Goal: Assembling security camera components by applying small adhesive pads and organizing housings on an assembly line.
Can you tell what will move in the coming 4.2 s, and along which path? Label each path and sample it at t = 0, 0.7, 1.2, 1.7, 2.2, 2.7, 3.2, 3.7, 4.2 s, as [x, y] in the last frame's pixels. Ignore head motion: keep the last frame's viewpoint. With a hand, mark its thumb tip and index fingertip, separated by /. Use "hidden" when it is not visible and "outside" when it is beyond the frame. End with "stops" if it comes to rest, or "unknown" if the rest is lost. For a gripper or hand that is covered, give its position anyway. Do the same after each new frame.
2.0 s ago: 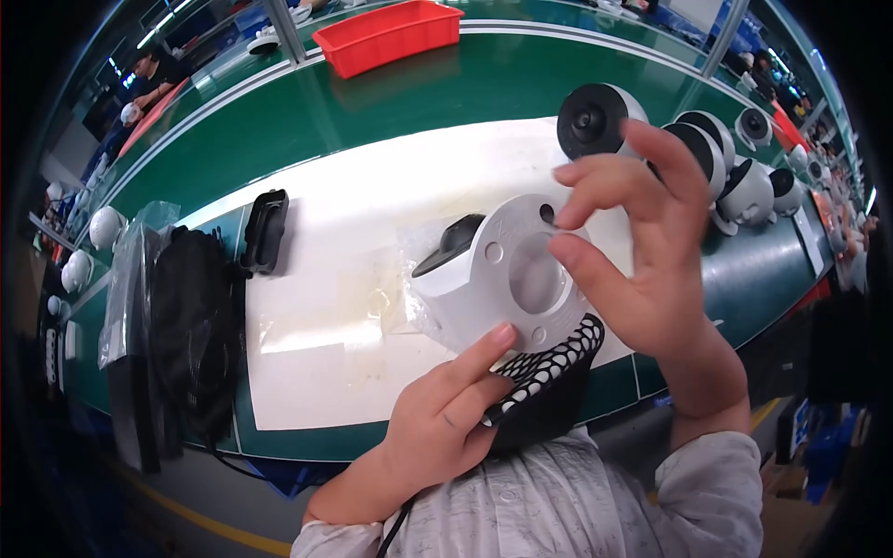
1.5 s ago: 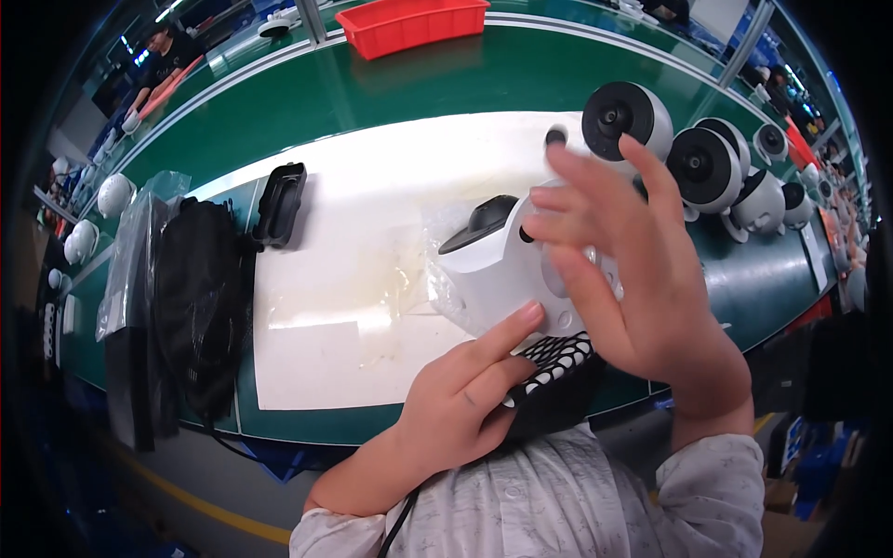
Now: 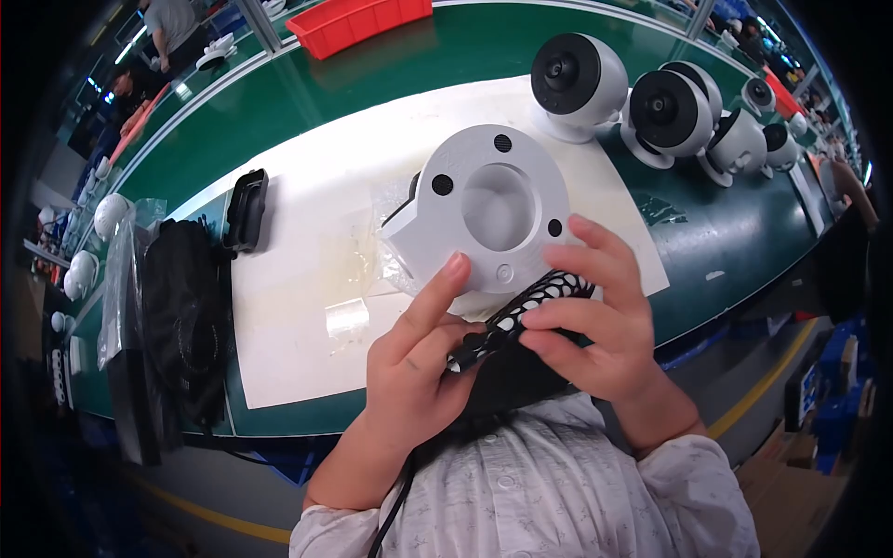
black adhesive pad sheet: [527, 342] [523, 339] [522, 349] [517, 347] [469, 356] [441, 373] [440, 370] [463, 369] [488, 376]
white round security camera: [481, 209] [428, 211] [388, 234] [382, 215] [438, 43] [405, 29] [452, 7] stops
white round security camera: [578, 84] [578, 84] [578, 84] [578, 84] [578, 84] [578, 84] [578, 84] [585, 73] [469, 215]
left hand: [483, 342]/[468, 332] [471, 347]/[469, 335] [483, 342]/[472, 329] [483, 337]/[472, 324] [403, 392]/[387, 371] [385, 395]/[370, 379] [385, 400]/[364, 365] [404, 398]/[390, 380] [428, 398]/[416, 381]
right hand: [533, 333]/[538, 314] [534, 336]/[553, 320] [526, 271]/[530, 267] [548, 299]/[527, 265] [498, 146]/[493, 140] [409, 92]/[414, 89] [530, 159]/[536, 133] [576, 134]/[575, 119] [508, 152]/[502, 124]

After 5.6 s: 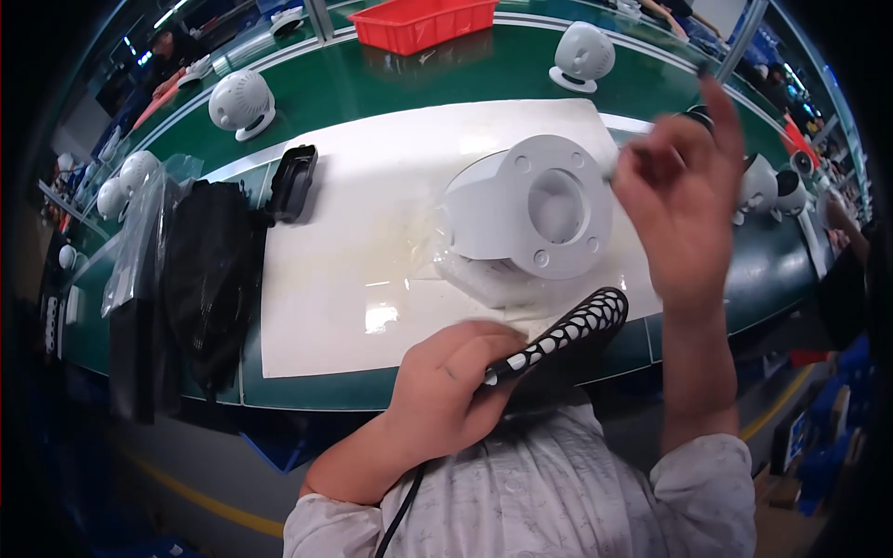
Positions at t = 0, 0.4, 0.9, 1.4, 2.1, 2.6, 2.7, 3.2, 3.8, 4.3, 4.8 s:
black adhesive pad sheet: [561, 349] [549, 336] [550, 335] [544, 342] [539, 343] [522, 349] [514, 352] [548, 338] [495, 343] stops
white round security camera: [527, 213] [532, 212] [515, 208] [500, 212] [522, 210] [527, 205] [532, 204] [548, 200] [550, 99] [564, 54] [594, 28]
left hand: [511, 367]/[518, 340] [509, 339]/[506, 324] [502, 343]/[499, 329] [502, 343]/[499, 330] [510, 334]/[504, 317] [511, 331]/[496, 317] [510, 330]/[494, 318] [513, 325]/[494, 319] [451, 357]/[429, 345] [449, 364]/[436, 338] [449, 345]/[448, 314]
right hand: [622, 175]/[703, 76] [602, 173]/[618, 76] [542, 179]/[541, 82] [554, 218]/[531, 166] [563, 267]/[562, 259] [535, 346]/[534, 315] [525, 355]/[532, 346] [613, 267]/[616, 246] [588, 120]/[586, 108] [535, 105]/[538, 108] [499, 102]/[498, 98]

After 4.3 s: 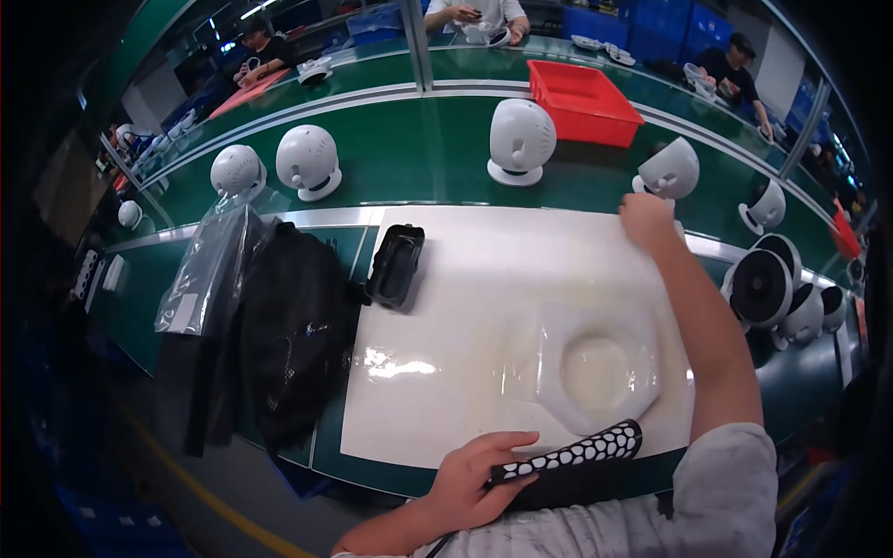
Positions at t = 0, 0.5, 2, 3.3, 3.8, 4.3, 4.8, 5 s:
black adhesive pad sheet: [572, 467] [575, 467] [545, 358] [551, 376] [547, 390] [550, 521] [560, 502] [574, 494]
white round security camera: [668, 170] [801, 247] stops
white round security camera: [520, 139] [520, 139] [520, 139] [649, 145] [664, 192] [644, 382] [632, 377] [632, 377]
red plastic bin: [583, 102] [583, 102] [515, 83] [492, 81] stops
left hand: [529, 474]/[527, 455] [536, 461]/[543, 438] [537, 340]/[540, 316] [532, 340]/[527, 331] [520, 340]/[514, 338] [514, 517]/[510, 503] [535, 494]/[530, 474] [549, 490]/[541, 470]
right hand: [630, 214]/[631, 216] [603, 213]/[601, 205] [562, 87]/[563, 90] [632, 218]/[641, 205] [693, 205]/[686, 206] [683, 346]/[662, 331] [601, 495]/[637, 444] [619, 483]/[639, 451]

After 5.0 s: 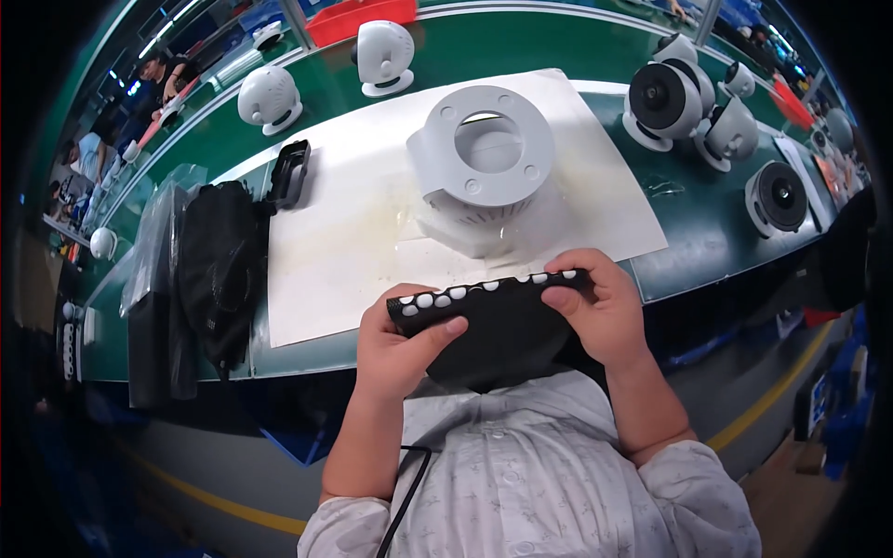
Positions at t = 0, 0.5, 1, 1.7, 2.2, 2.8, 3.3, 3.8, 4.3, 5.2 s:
black adhesive pad sheet: [491, 324] [489, 317] [475, 344] [470, 309] [505, 277] [523, 281] [536, 289] [521, 288] [509, 280] [520, 277]
left hand: [459, 323]/[442, 301] [458, 316]/[445, 318] [451, 347]/[437, 350] [437, 329]/[431, 315] [475, 296]/[468, 266] [489, 300]/[488, 277] [498, 315]/[498, 286] [494, 300]/[489, 271] [497, 282]/[479, 262] [493, 283]/[469, 277]
right hand: [543, 301]/[551, 258] [549, 287]/[560, 268] [525, 327]/[540, 272] [541, 207]/[623, 54] [532, 115]/[535, 26] [531, 113]/[531, 2] [533, 150]/[486, 89] [533, 203]/[536, 204] [538, 270]/[545, 224] [571, 225]/[571, 170]

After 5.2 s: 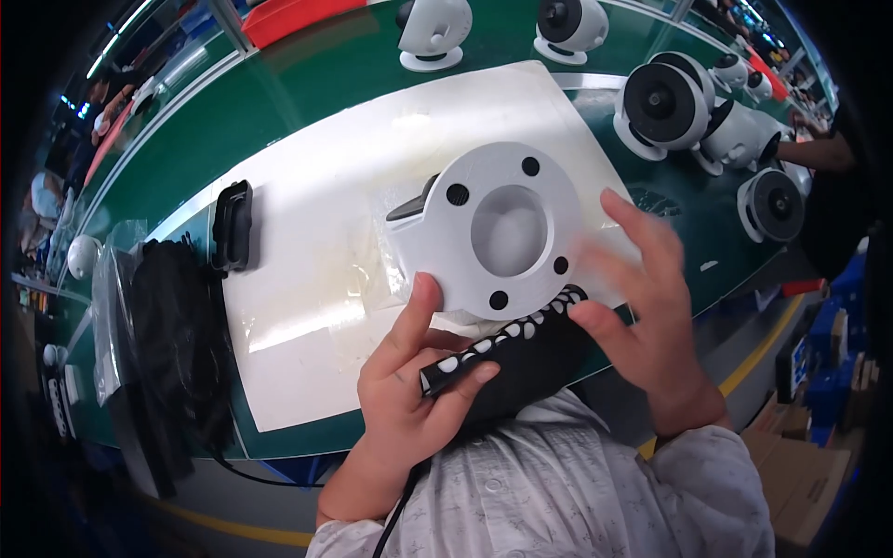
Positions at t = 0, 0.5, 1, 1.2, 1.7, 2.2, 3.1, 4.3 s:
black adhesive pad sheet: [516, 356] [443, 375] [433, 375] [436, 373] [431, 369] [431, 372] [436, 376] [497, 376]
white round security camera: [488, 233] [367, 36] stops
white round security camera: [571, 25] [571, 25] [571, 25] [608, 24] [620, 33] [619, 47] [633, 79] [633, 79]
white round security camera: [434, 29] [434, 29] [434, 29] [434, 29] [434, 29] [434, 29] [545, 6] [481, 225]
left hand: [487, 365]/[459, 360] [397, 399]/[375, 388] [376, 398]/[352, 353] [385, 400]/[363, 356] [382, 384]/[363, 356] [388, 396]/[369, 364] [397, 396]/[378, 370] [475, 398]/[448, 365]
right hand: [575, 301]/[581, 239] [376, 100]/[368, 94] [489, 83]/[489, 89] [571, 67]/[586, 58] [579, 68]/[598, 63] [580, 93]/[601, 84] [534, 53]/[536, 44] [544, 371]/[557, 327]

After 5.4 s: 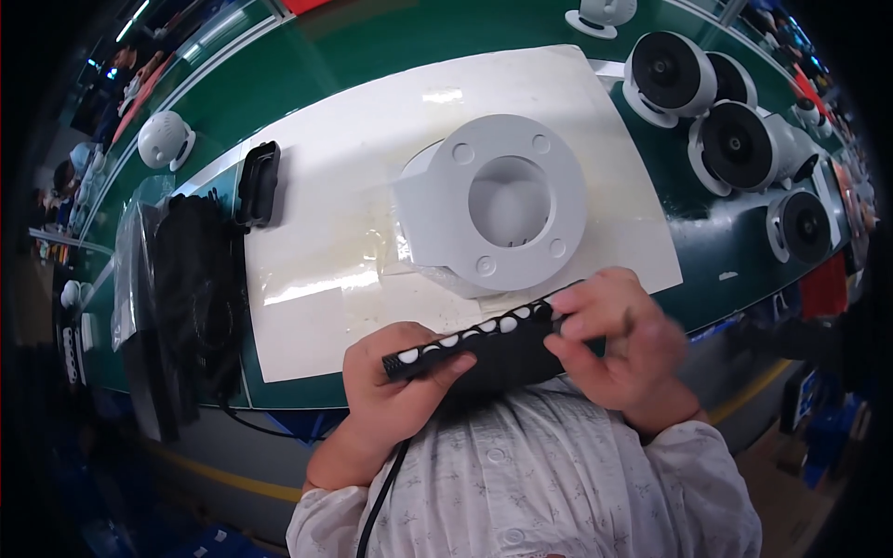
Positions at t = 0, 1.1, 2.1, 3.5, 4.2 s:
black adhesive pad sheet: [491, 349] [531, 325] [508, 337] [517, 333] [520, 333]
left hand: [464, 357]/[442, 355] [482, 345]/[477, 321] [490, 339]/[487, 317] [487, 335]/[468, 318] [485, 333]/[471, 305]
right hand: [553, 335]/[574, 333] [573, 167]/[619, 30] [528, 256]/[527, 249] [578, 265]/[578, 231] [559, 239]/[543, 190]

